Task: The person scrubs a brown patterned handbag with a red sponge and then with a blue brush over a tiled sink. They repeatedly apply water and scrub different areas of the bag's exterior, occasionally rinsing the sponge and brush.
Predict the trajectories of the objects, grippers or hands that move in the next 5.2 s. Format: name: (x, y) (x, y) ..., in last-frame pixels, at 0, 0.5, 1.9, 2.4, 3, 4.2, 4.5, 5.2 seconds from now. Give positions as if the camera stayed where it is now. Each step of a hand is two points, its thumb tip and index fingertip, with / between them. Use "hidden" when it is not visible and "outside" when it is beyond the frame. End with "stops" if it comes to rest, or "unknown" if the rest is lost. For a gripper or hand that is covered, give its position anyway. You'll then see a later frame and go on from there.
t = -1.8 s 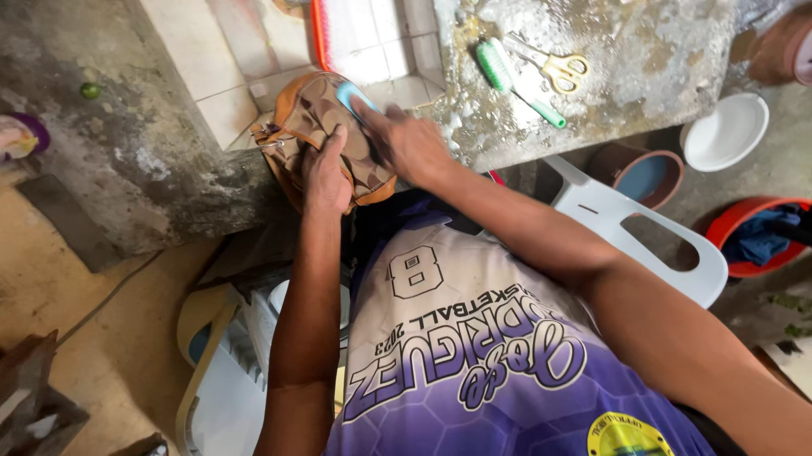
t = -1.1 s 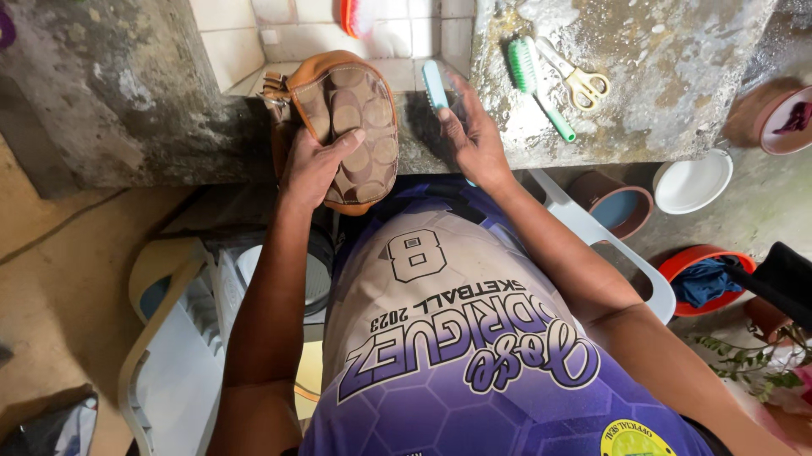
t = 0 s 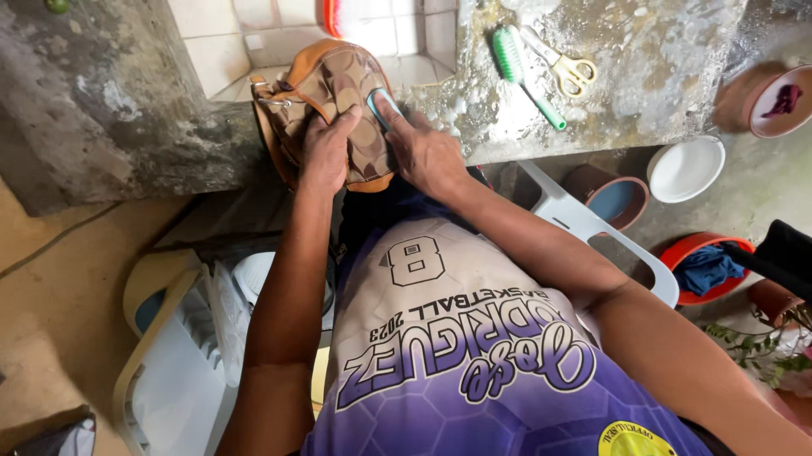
brown patterned handbag: (326, 114) (323, 108) (333, 110) (337, 111) (333, 107) (344, 109) (346, 114) (339, 110)
light blue scrub brush: (391, 123) (396, 89) (420, 87) (439, 101) (426, 84) outside outside (442, 67)
right hand: (383, 126)/(370, 80) (384, 120)/(376, 76) (385, 115)/(377, 70) (388, 123)/(379, 73) (391, 120)/(384, 75) outside outside (396, 77)/(417, 19)

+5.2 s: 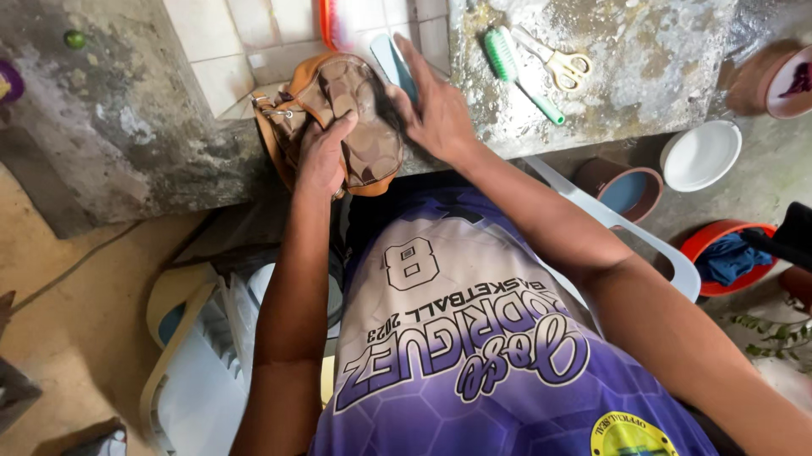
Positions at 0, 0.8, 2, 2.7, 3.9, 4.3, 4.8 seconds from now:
brown patterned handbag: (332, 124) (328, 119) (222, 148) (273, 151) (308, 116) (311, 123) (319, 128)
light blue scrub brush: (401, 79) (396, 106) (412, 158) (427, 172) stops
left hand: (349, 117)/(348, 101) (367, 88)/(354, 90) (254, 131)/(233, 164) (270, 132)/(275, 121) (313, 94)/(323, 94) (313, 98)/(323, 99) (320, 102)/(323, 102)
right hand: (384, 88)/(400, 33) (387, 106)/(398, 70) (417, 166)/(400, 128) outside (393, 149)/(331, 107) (388, 149)/(329, 106) outside

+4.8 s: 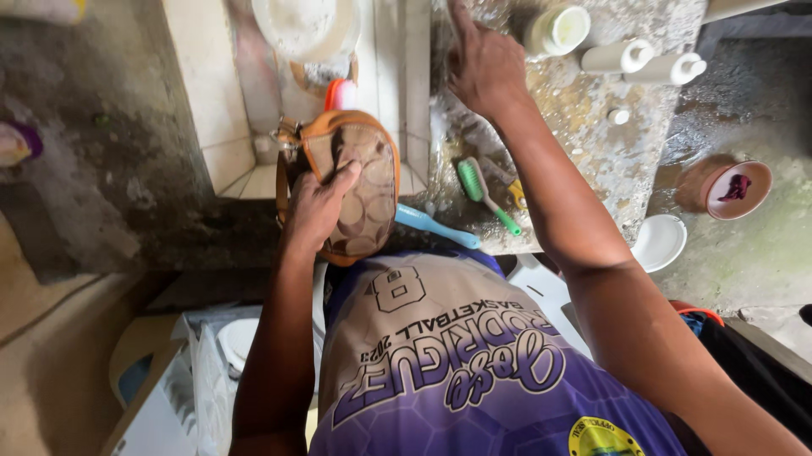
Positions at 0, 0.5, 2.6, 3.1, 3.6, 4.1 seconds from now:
brown patterned handbag: (348, 185) (342, 184) (350, 171) (346, 168) (334, 172) (328, 185)
left hand: (354, 165)/(352, 167) (347, 165)/(349, 166) (354, 153)/(354, 156) (349, 151)/(349, 150) (322, 152)/(325, 133) (323, 172)/(320, 161)
right hand: (454, 55)/(457, 0) outside (452, 17)/(457, 23) (422, 176)/(397, 133) (392, 224)/(392, 157) (381, 181)/(396, 136)

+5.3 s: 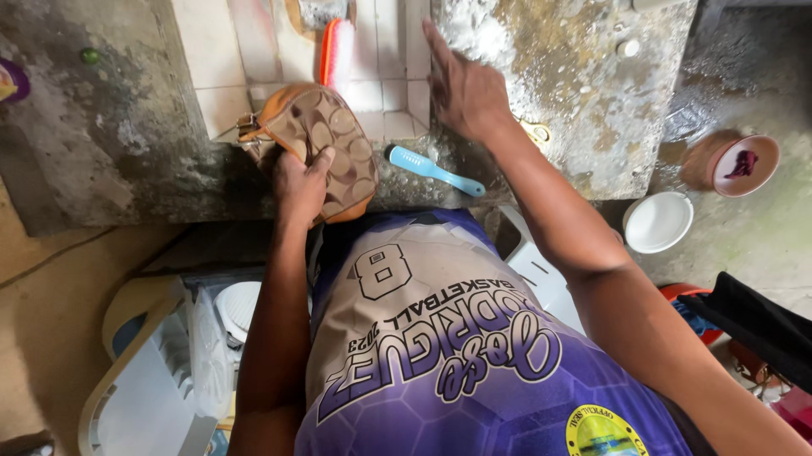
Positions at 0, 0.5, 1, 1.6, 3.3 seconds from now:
brown patterned handbag: (317, 149) (319, 146) (322, 127) (329, 128) (341, 125)
left hand: (332, 151)/(321, 148) (310, 142)/(314, 138) (324, 139)/(325, 124) (331, 136)/(332, 122) (341, 140)/(341, 116)

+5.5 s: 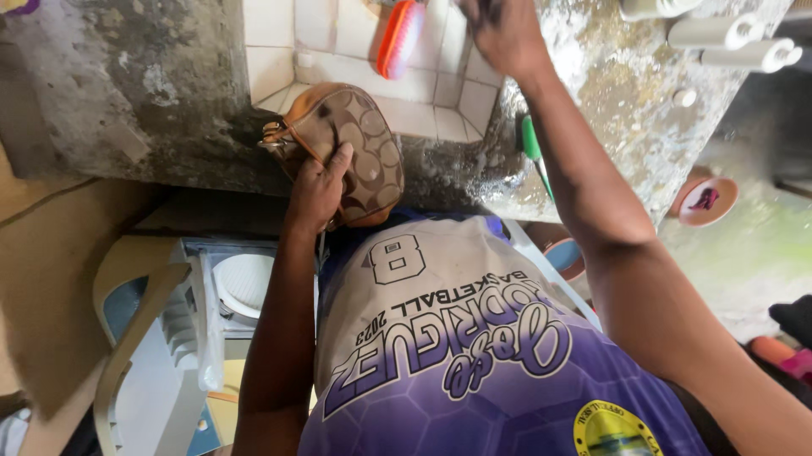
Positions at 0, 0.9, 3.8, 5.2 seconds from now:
brown patterned handbag: (343, 152) (362, 140) (367, 141) (378, 137)
light blue scrub brush: hidden (453, 164) (438, 93) (480, 146)
left hand: (349, 150)/(355, 146) (372, 143)/(371, 147) (373, 144)/(379, 147) (381, 135)/(390, 134)
right hand: (463, 24)/(466, 20) (416, 166)/(436, 150) (424, 102)/(445, 96) (422, 148)/(445, 130)

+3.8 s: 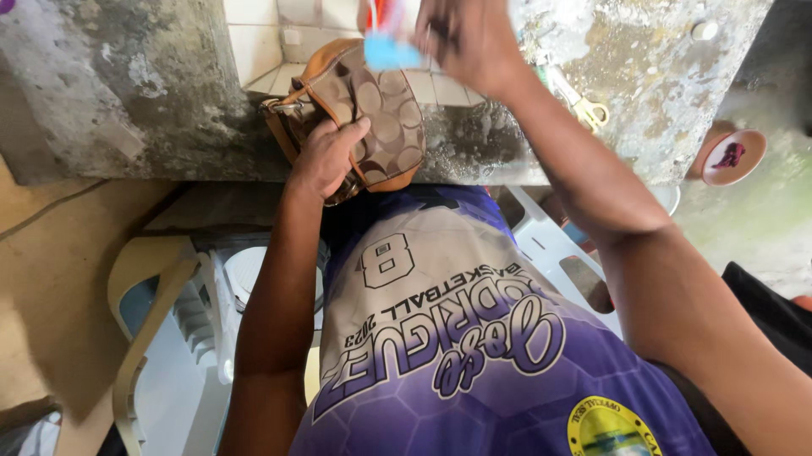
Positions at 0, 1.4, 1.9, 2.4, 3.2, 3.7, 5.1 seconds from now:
brown patterned handbag: (353, 119) (362, 113) (360, 109) (364, 110) (364, 112) (333, 116) (310, 98)
light blue scrub brush: (409, 51) (440, 108) (429, 111) (434, 103) (452, 86) (445, 110) (394, 125)
left hand: (359, 121)/(367, 125) (365, 111)/(375, 109) (366, 111)/(375, 110) (368, 112)/(376, 114) (365, 115)/(376, 109) (338, 132)/(334, 109) (318, 100)/(298, 105)
right hand: (405, 68)/(429, 59) (409, 119)/(433, 98) (413, 123)/(435, 100) (425, 114)/(450, 99) (450, 85)/(457, 82) (449, 108)/(446, 112) (408, 144)/(382, 111)

